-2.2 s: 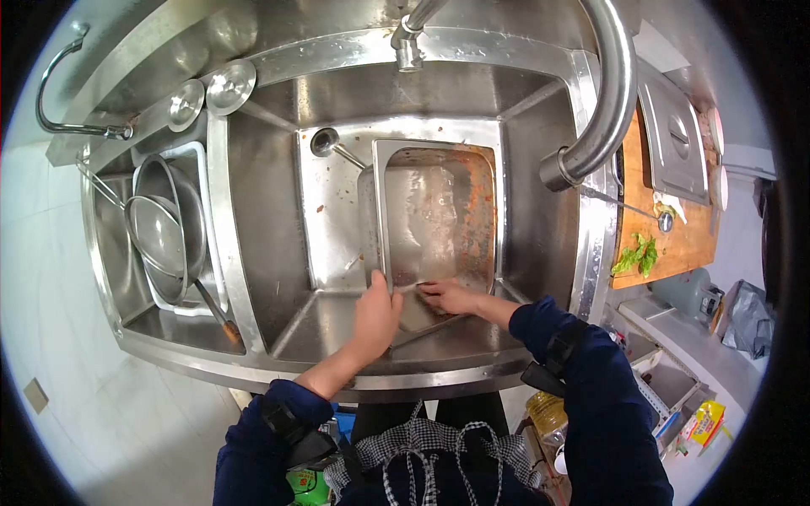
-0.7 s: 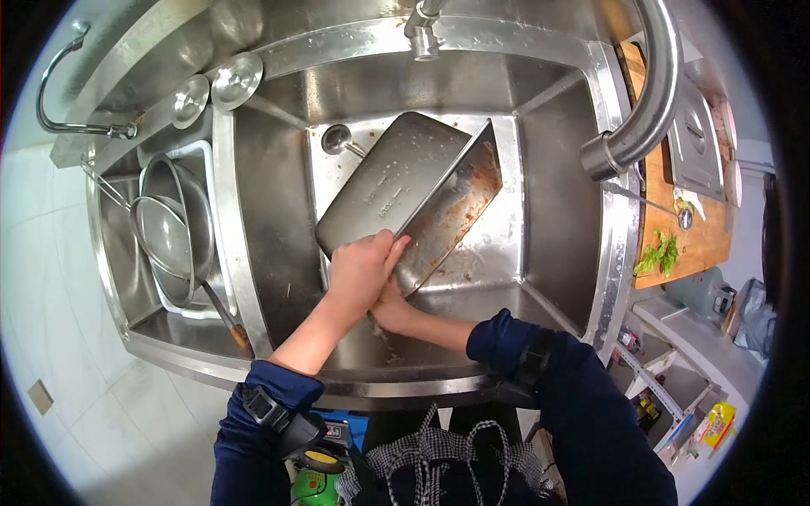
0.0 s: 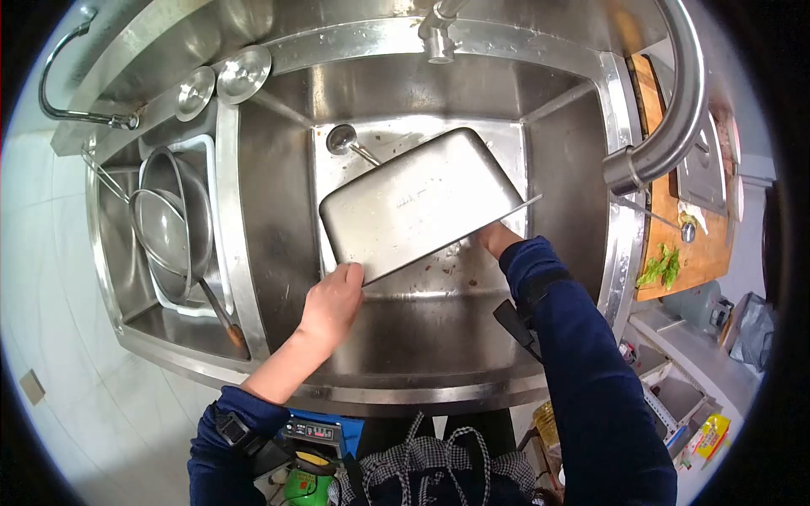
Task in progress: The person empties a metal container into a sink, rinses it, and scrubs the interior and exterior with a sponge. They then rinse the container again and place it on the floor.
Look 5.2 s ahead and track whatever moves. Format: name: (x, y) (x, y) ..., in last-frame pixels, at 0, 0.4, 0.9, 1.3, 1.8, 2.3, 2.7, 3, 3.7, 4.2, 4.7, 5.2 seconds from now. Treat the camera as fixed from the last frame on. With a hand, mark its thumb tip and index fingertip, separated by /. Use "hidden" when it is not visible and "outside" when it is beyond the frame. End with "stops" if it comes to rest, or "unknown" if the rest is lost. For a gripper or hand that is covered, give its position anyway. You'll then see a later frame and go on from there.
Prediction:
rectangular steel pan: (424, 205) (427, 191) (434, 198) (434, 206) (437, 202) (451, 192) (460, 190) (452, 185) (453, 181) (451, 190) (415, 182) (408, 187)
brown scouring sponge: hidden (389, 266) (473, 214) (472, 188) (374, 260) (460, 231) (368, 257) (406, 240) (389, 253) (377, 263) (457, 213) (431, 166)
left hand: (356, 289)/(353, 278) (354, 198)/(345, 193) (349, 182)/(337, 177) (354, 226)/(343, 240) (352, 194)/(343, 204) (362, 170)/(363, 171) (373, 167)/(372, 166) (362, 162)/(366, 159) (368, 225)/(348, 234) (355, 191)/(346, 192) (361, 171)/(331, 164) (340, 249)/(333, 249)
right hand: (451, 218)/(442, 202) (402, 269)/(390, 251) (470, 239)/(457, 216) (466, 210)/(463, 195) (382, 269)/(378, 251) (450, 268)/(439, 238) (359, 273)/(357, 252) (413, 271)/(404, 244) (438, 208)/(440, 186) (391, 287)/(370, 255) (448, 234)/(442, 214) (433, 195)/(426, 172)

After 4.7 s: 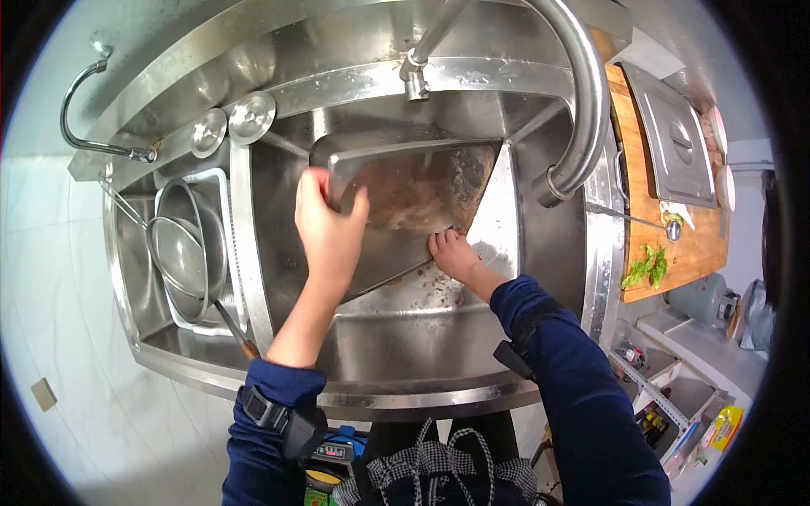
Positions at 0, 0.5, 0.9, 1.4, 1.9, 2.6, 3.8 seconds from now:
brown scouring sponge: (449, 234) (423, 192) (395, 269) (433, 277) (450, 187) (474, 201) (477, 272)
left hand: (354, 202)/(329, 198) (340, 269)/(334, 268) (340, 266)/(335, 266) (332, 254)/(327, 248) (352, 250)/(350, 240) (355, 247)/(357, 239) (335, 277)/(336, 265)
right hand: (442, 253)/(435, 235) (425, 218)/(419, 198) (395, 269)/(388, 257) (434, 294)/(428, 272) (443, 214)/(439, 192) (476, 227)/(461, 205) (471, 279)/(491, 268)

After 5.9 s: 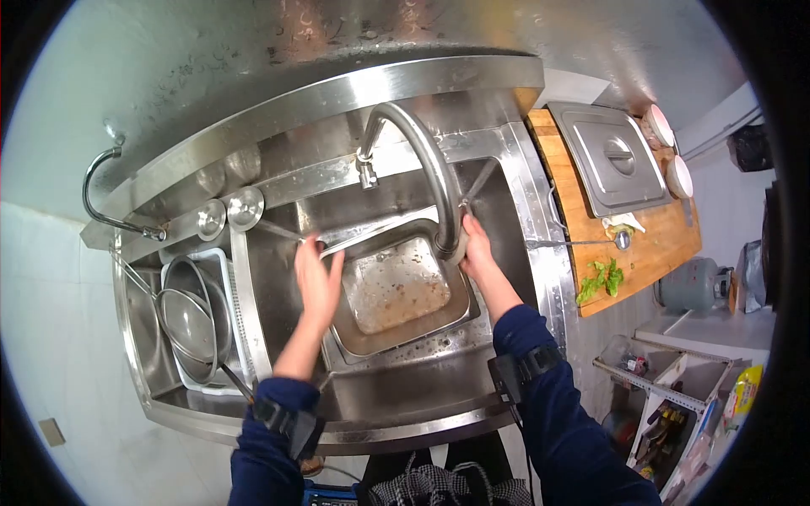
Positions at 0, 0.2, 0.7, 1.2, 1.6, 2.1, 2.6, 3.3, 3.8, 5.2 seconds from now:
rectangular steel pan: (397, 285) (397, 285) (397, 285) (397, 285) (397, 285) (383, 285) (381, 302) (427, 350) (397, 305) (394, 278)
brown scouring sponge: (464, 213) (459, 259) (438, 278) (399, 266) (403, 285) (469, 267) (472, 301) (480, 275) (487, 249) (431, 297)
left hand: (344, 254)/(318, 238) (375, 163)/(361, 149) (377, 172)/(365, 173) (371, 250)/(370, 248) (404, 281)/(398, 278) (333, 317)/(319, 314) (317, 300)/(309, 305) (377, 360)/(365, 368) (344, 339)/(347, 334) (350, 311)/(348, 326)
right hand: (464, 217)/(457, 211) (477, 241)/(449, 237) (461, 254)/(429, 258) (417, 260)/(395, 257) (417, 285)/(407, 277) (459, 278)/(473, 263) (459, 309)/(465, 308) (468, 239)/(482, 249) (494, 266)/(492, 253) (431, 302)/(430, 294)

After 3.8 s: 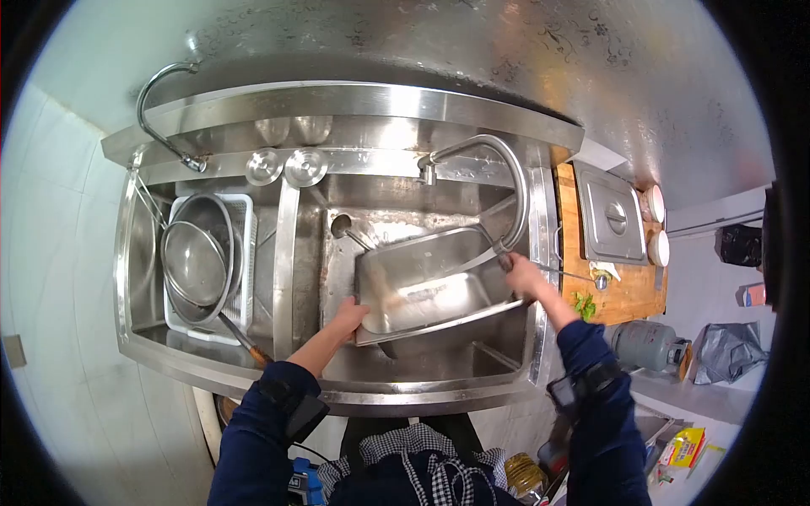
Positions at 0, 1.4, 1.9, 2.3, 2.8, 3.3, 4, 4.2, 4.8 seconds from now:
rectangular steel pan: (433, 285) (424, 263) (422, 252) (440, 253) (431, 252) (406, 251) (407, 260) (399, 257) (403, 255)
brown scouring sponge: (504, 259) (434, 290) (460, 228) (425, 296) (455, 290) (445, 283) (389, 302) (430, 273) (423, 302)
left hand: (368, 306)/(369, 303) (375, 283)/(370, 296) (375, 274)/(371, 283) (390, 275)/(384, 281) (377, 264)/(370, 272) (380, 303)/(377, 313) (367, 291)/(369, 296) (366, 285)/(365, 283) (363, 271)/(367, 266)
right hand: (507, 273)/(506, 263) (435, 293)/(434, 287) (460, 242)/(453, 228) (426, 298)/(429, 290) (459, 294)/(458, 286) (447, 289)/(446, 283) (394, 309)/(392, 297) (426, 286)/(423, 274) (427, 307)/(429, 299)

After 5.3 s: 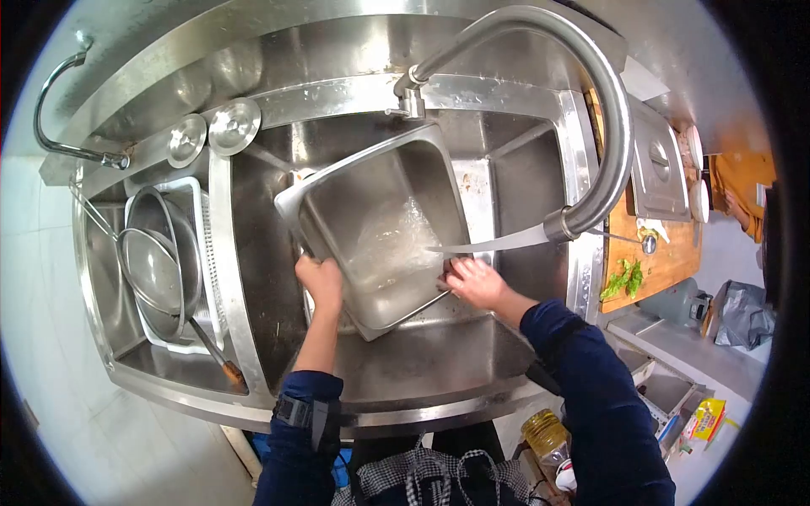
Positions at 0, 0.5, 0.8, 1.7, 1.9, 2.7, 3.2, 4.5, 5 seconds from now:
rectangular steel pan: (376, 230) (402, 263) (419, 260) (437, 256) (411, 249) (417, 260) (422, 269) (407, 259) (416, 270)
brown scouring sponge: (447, 277) (435, 229) (454, 251) (541, 280) (527, 297) (522, 249) (517, 213) (507, 278) (516, 278)
left hand: (324, 262)/(326, 250) (339, 258)/(340, 249) (366, 241)/(357, 233) (419, 314)/(423, 280) (379, 299)/(380, 273) (341, 328)/(347, 302) (356, 341)/(355, 332) (352, 262)/(369, 262) (317, 261)/(326, 272)
right hand: (457, 286)/(446, 276) (437, 243)/(430, 233) (452, 271)/(448, 261) (543, 293)/(544, 278) (533, 309)/(537, 293) (492, 274)/(469, 279) (524, 221)/(518, 208) (499, 293)/(514, 267) (484, 279)/(477, 267)

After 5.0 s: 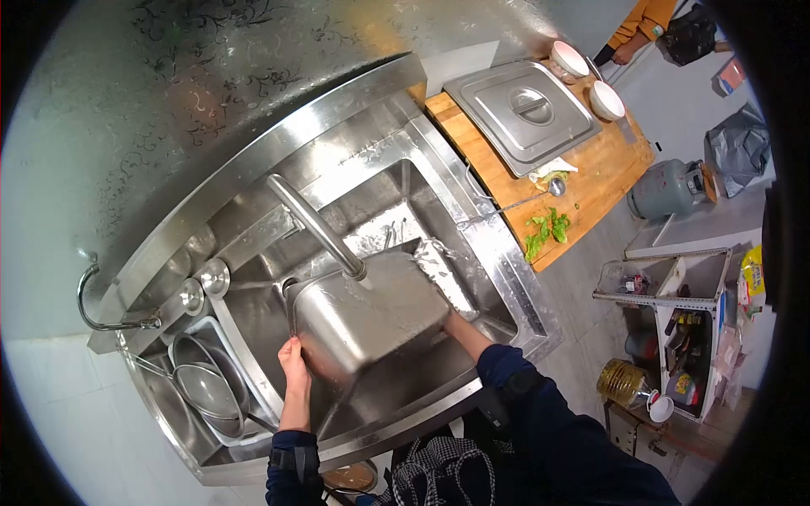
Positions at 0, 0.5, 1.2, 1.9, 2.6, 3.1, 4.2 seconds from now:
rectangular steel pan: (367, 316) (315, 347) (273, 382) (270, 427) (230, 415) (223, 409) (589, 409)
brown scouring sponge: (415, 293) (390, 297) (377, 310) (404, 326) hidden hidden hidden
steel faucet handle: (296, 225) (296, 225) (296, 225) (296, 225) (283, 223) (295, 198) hidden
left hand: (296, 338)/(306, 343) (276, 373)/(288, 395) (248, 422)/(265, 423) (258, 476)/(276, 473) (225, 477)/(240, 469) (217, 469)/(229, 459) (554, 482)/(557, 483)
right hand: (428, 298)/(422, 291) (405, 254)/(373, 264) (370, 304)/(384, 315) (419, 336)/(397, 312) (267, 244)/(262, 230) (279, 211)/(280, 207) (649, 348)/(604, 381)

